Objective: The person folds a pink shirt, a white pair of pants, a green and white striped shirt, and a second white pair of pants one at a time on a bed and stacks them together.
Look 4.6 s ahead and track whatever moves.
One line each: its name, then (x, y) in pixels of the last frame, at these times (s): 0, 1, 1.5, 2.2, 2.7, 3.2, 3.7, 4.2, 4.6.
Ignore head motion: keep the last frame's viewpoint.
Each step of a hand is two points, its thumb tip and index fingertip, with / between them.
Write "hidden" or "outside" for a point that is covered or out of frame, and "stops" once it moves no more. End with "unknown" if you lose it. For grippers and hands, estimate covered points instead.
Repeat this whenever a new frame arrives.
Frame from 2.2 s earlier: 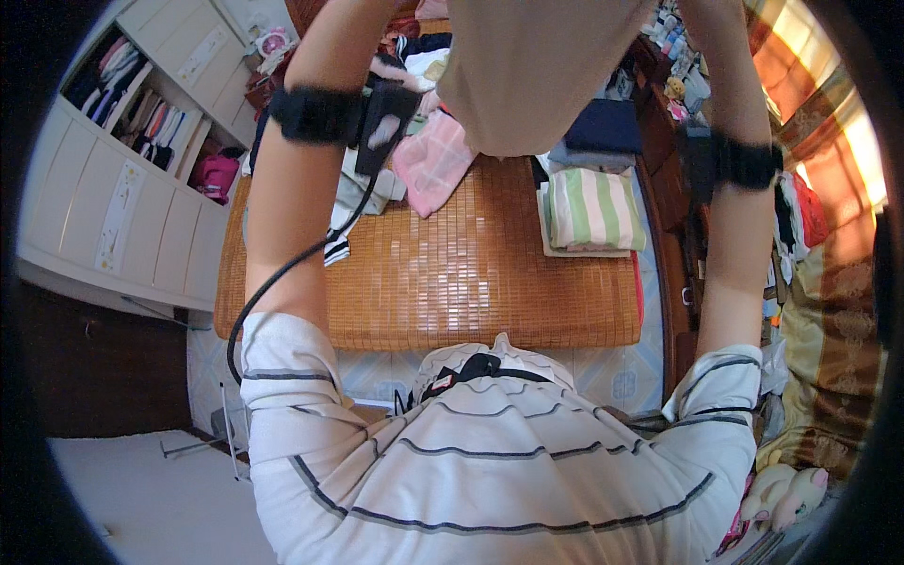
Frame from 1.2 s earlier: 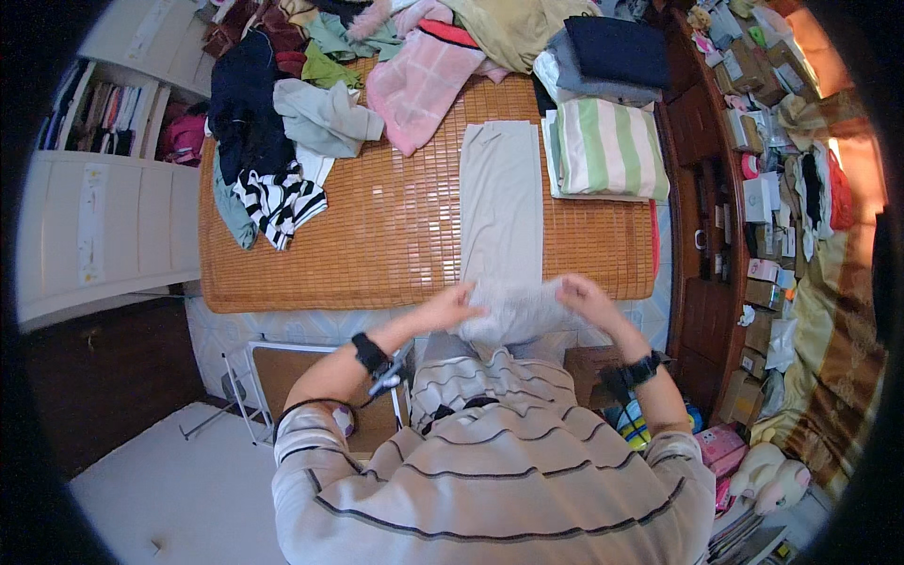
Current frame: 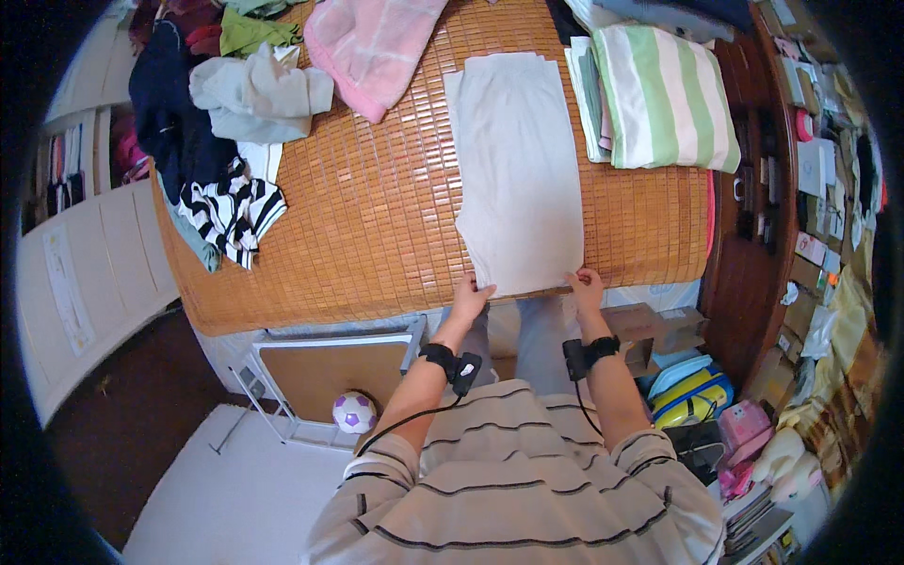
white pants: (517, 177) (502, 171) (504, 173) (499, 245) (479, 241) (477, 246) (476, 250) (474, 248) (469, 255)
left hand: (494, 285)/(485, 279) (422, 142)/(426, 143) (472, 220)/(450, 197) (454, 259)/(436, 255) (444, 267)/(419, 269) (438, 278)/(437, 276) (450, 278)/(448, 274) (458, 286)/(450, 278) (461, 296)/(453, 279)
right hand: (566, 276)/(577, 272) (579, 177)/(578, 179) (552, 224)/(563, 223) (507, 317)/(505, 311) (517, 224)/(534, 206) (512, 239)/(514, 226) (505, 254)/(519, 231) stops

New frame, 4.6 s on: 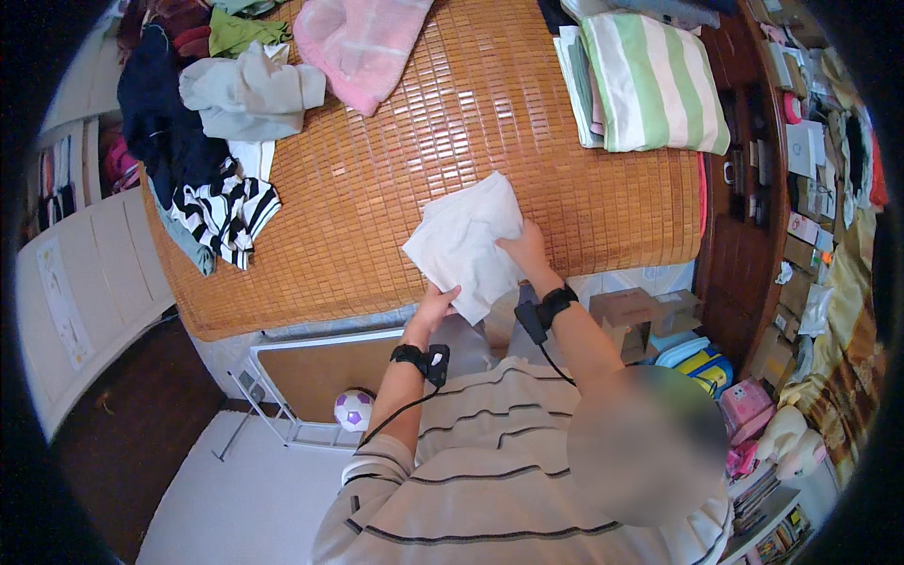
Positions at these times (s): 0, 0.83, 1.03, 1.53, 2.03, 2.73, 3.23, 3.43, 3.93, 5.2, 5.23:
white pants: (466, 244) (540, 251) (609, 218) (704, 84) (668, 85) stops
left hand: (460, 286)/(450, 269) (486, 277)/(482, 242) (546, 235)/(542, 195) (666, 93)/(644, 58) (637, 103)/(595, 61) (520, 191)/(513, 184) (414, 265)/(421, 267) (399, 269)/(406, 270) (356, 270)/(362, 271) (277, 242)/(272, 242) (275, 241)/(271, 240)
right hand: (497, 241)/(518, 223) (588, 244)/(573, 225) (658, 216)/(636, 198) (736, 98)/(713, 89) (695, 100)/(688, 93) (691, 195)/(692, 186) (670, 261)/(668, 266) (666, 261)/(664, 264) (636, 284)/(636, 285) (637, 324)/(642, 331) (639, 326)/(645, 332)

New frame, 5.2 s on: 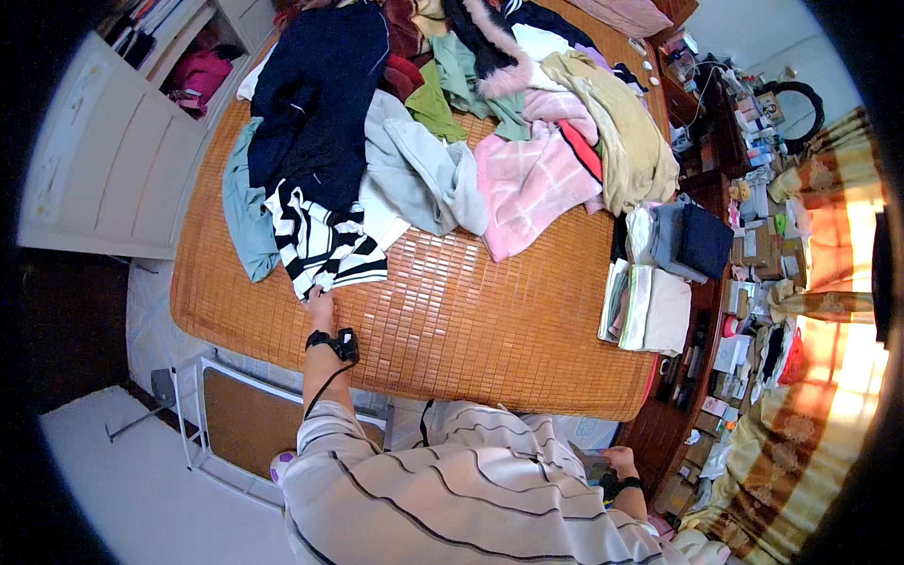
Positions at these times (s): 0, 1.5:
black and white striped garment: (325, 244) (617, 439)
left hand: (333, 294)/(326, 290) (627, 458)/(637, 439)
right hand: (602, 452)/(604, 456) (609, 391)/(633, 371)

